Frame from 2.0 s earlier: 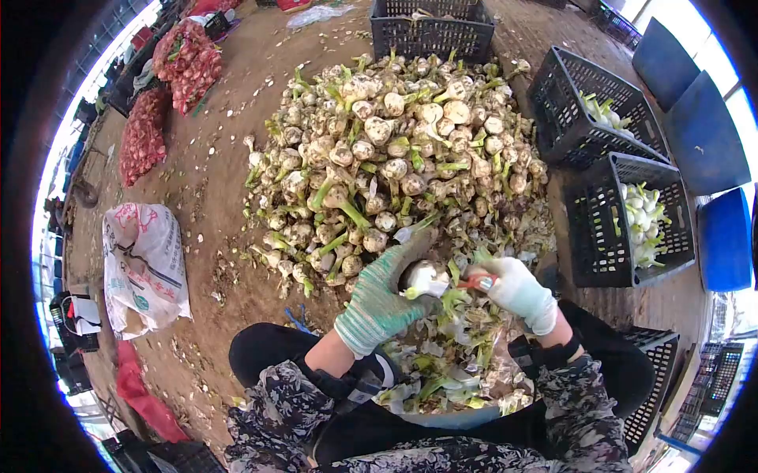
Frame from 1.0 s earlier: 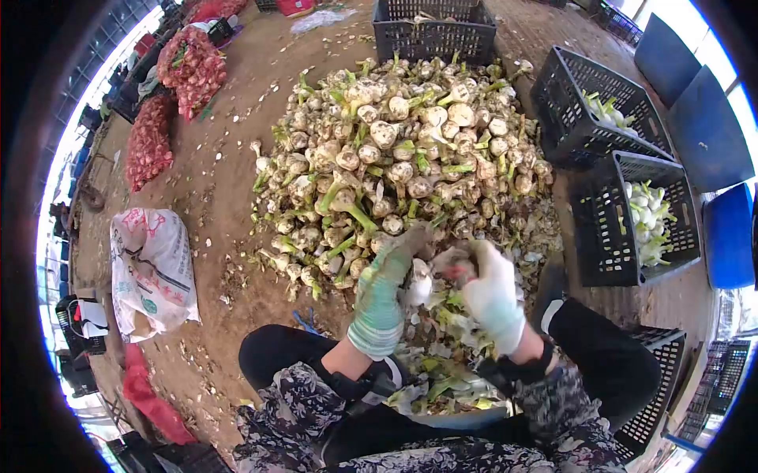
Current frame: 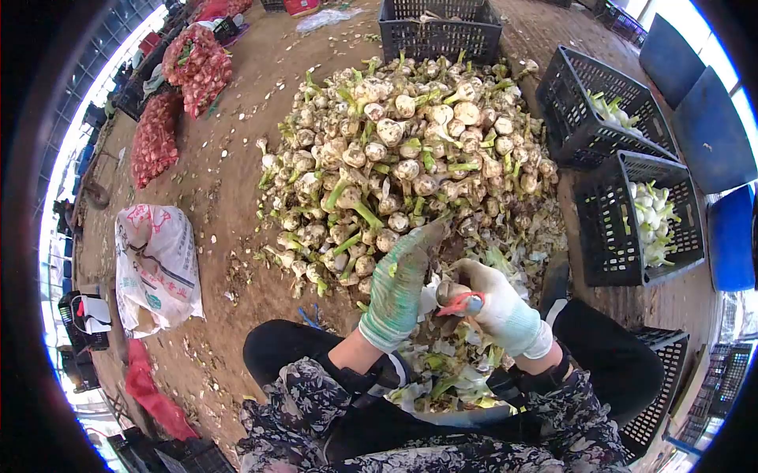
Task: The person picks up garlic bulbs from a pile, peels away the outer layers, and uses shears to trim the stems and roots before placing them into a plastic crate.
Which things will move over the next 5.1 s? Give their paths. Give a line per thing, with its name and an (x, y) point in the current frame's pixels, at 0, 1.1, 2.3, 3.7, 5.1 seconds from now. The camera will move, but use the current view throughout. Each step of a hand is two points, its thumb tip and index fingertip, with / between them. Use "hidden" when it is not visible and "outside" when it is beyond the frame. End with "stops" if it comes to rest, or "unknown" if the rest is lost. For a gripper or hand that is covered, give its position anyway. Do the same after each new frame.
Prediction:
red-handled cutting tool: (461, 305) (466, 312) (448, 148) (456, 258) (497, 281)
short-stemmed garlic bulb: (428, 296) (415, 268) hidden hidden hidden
short-stemmed garlic bulb: hidden hidden hidden (414, 239) (440, 281)
left hand: (413, 255)/(435, 230) (409, 246)/(412, 228) (412, 237)/(415, 225) (423, 255)/(405, 217) (439, 298)/(447, 240)
right hand: (447, 291)/(443, 287) (460, 297)/(470, 264) (453, 143)/(453, 134) (451, 251)/(448, 221) (486, 272)/(471, 249)

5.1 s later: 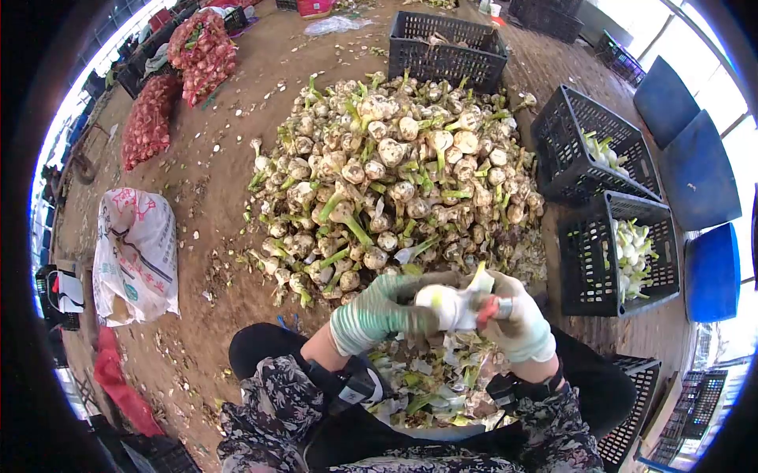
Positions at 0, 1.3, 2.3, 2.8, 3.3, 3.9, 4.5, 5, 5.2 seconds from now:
red-handled cutting tool: (491, 309) (464, 314) (558, 261) (443, 278) (481, 289) (477, 296) (472, 288) (465, 292) (457, 296)
short-stemmed garlic bulb: (439, 306) (436, 298) (625, 223) hidden hidden hidden hidden hidden hidden
garlic bulb with long green stem: hidden hidden hidden (416, 272) (439, 276) (440, 272) (440, 274) (433, 273) (429, 270)
left hand: (441, 322)/(448, 268) (442, 318)/(440, 262) (362, 238)/(371, 234) (376, 245)/(375, 236) (439, 294)/(427, 255) (445, 295)/(425, 245) (437, 278)/(427, 248) (432, 274)/(414, 242) (439, 276)/(418, 245)
right hand: (484, 301)/(468, 277) (454, 306)/(463, 290) (535, 255)/(520, 229) (443, 271)/(439, 262) (479, 285)/(468, 261) (472, 289)/(465, 266) (473, 280)/(461, 269) (456, 293)/(456, 269) (453, 292)/(454, 264)

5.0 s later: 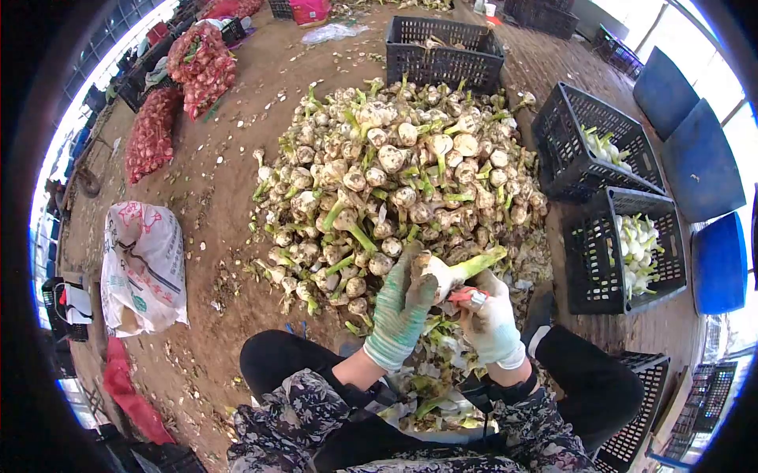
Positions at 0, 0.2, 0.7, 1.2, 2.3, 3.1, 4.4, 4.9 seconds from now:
red-handled cutting tool: (467, 296) (458, 300) (465, 303) (463, 304) (496, 273) (489, 303) (449, 328) (467, 306)
garlic bulb with long green stem: (434, 278) (430, 275) (437, 288) (442, 303) (452, 320) (451, 315) (423, 326) (429, 317)
left hand: (432, 279)/(415, 248) (439, 281)/(418, 251) (428, 272)/(437, 278) (426, 277)/(435, 273) (458, 341)/(459, 289) (450, 337)/(449, 276) (424, 282)/(426, 248) (422, 290)/(434, 255)
right hand: (457, 297)/(457, 273) (454, 297)/(455, 268) (458, 295)/(455, 276) (467, 299)/(461, 271) (494, 279)/(487, 267) (476, 304)/(466, 291) (445, 318)/(446, 296) (466, 305)/(467, 289)

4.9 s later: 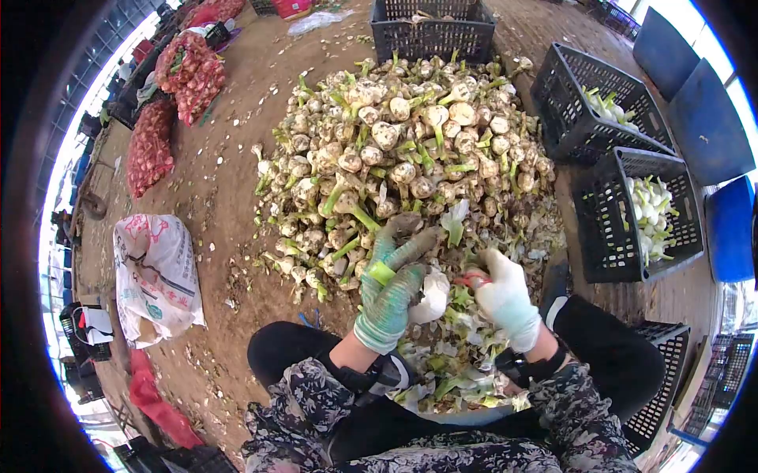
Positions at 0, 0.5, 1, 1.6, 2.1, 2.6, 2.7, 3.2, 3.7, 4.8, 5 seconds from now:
red-handled cutting tool: (473, 280) (444, 322) (451, 303) (464, 284) (439, 315) (490, 301) (490, 298) (480, 298) (466, 315) (472, 313) (465, 320)
garlic bulb with long green stem: (429, 296) (424, 292) (419, 295) (419, 287) (414, 292) (416, 306) (424, 306) (426, 313) (423, 312) (423, 315) (420, 310)
left hand: (419, 267)/(429, 228) (418, 261)/(423, 232) (418, 250)/(407, 219) (397, 244)/(403, 219) (400, 245)/(406, 226) (380, 232)/(413, 208) (391, 237)/(421, 209) (409, 255)/(441, 220) (410, 248)/(431, 220) (403, 243)/(431, 224) (401, 241)/(425, 223)
right hand: (471, 279)/(472, 262) (441, 310)/(450, 291) (441, 296)/(442, 270) (446, 286)/(449, 264) (434, 297)/(446, 280) (481, 291)/(470, 273) (482, 288)/(463, 269) (478, 292)/(440, 271) (470, 309)/(440, 273) (460, 305)/(453, 278) (457, 308)/(448, 287)

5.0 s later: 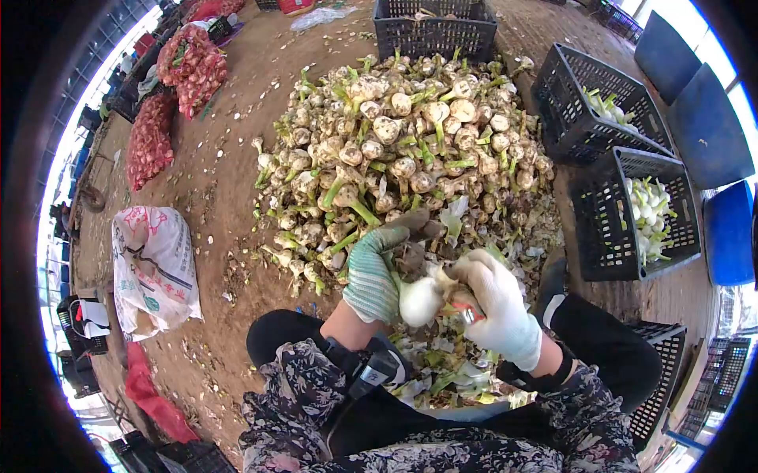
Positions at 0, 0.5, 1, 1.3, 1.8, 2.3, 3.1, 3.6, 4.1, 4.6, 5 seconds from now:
red-handled cutting tool: (464, 311) (463, 289) (466, 322) (462, 319) (481, 286) (456, 317) (458, 305) (479, 295) (446, 347) (467, 297) (465, 299)
left hand: (401, 231)/(425, 214) (393, 241)/(420, 211) (401, 233)/(429, 213) (404, 233)/(429, 218) (393, 241)/(424, 212) (394, 238)/(421, 217) (396, 242)/(415, 215) (407, 249)/(421, 222) (385, 236)/(406, 212) (396, 239)/(413, 217) (396, 240)/(414, 217)
right hand: (456, 298)/(447, 277) (459, 298)/(439, 278) (453, 314)/(446, 282) (451, 312)/(448, 286) (462, 310)/(451, 287) (451, 304)/(446, 280) (455, 299)/(437, 284) (471, 293)/(451, 281) (445, 331)/(445, 320) (457, 298)/(440, 267) (461, 297)/(436, 266)

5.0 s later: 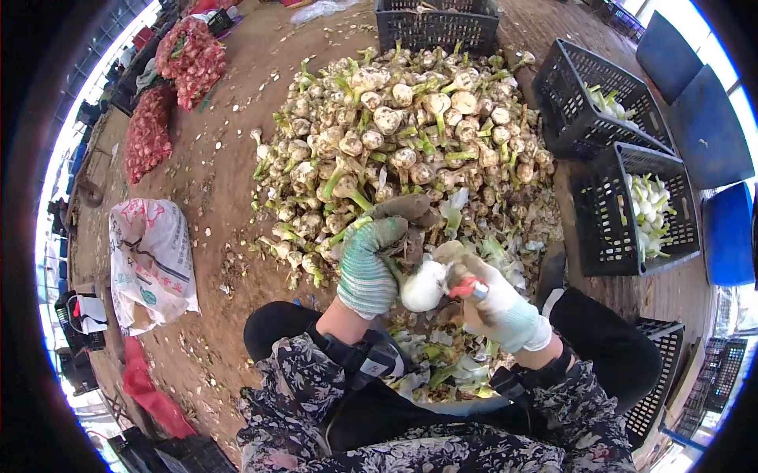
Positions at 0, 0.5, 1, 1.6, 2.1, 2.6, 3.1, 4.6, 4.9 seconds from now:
red-handled cutting tool: (468, 289) (478, 306) (464, 331) (479, 249) (407, 181) (484, 216) (447, 272) (467, 269) (527, 261)
garlic bulb with long green stem: (423, 287) (422, 287) (412, 269) (454, 240) (573, 57) hidden hidden hidden hidden
garlic bulb with brownish stem: hidden hidden hidden hidden hidden (455, 209) (419, 232) (428, 238) (455, 266)
left hand: (399, 228)/(416, 204) (394, 223)/(416, 204) (372, 208)/(395, 195) (391, 212)/(394, 206) (379, 210)/(383, 201) (391, 224)/(397, 219) (385, 216)/(420, 206) (434, 250)/(422, 213) (421, 255)/(452, 231)
right hand: (464, 286)/(438, 256) (470, 292)/(468, 241) (458, 336)/(466, 293) (489, 242)/(463, 221) (412, 181)/(431, 167) (471, 214)/(451, 202) (444, 265)/(451, 220) (468, 250)/(466, 236) (516, 260)/(490, 235)

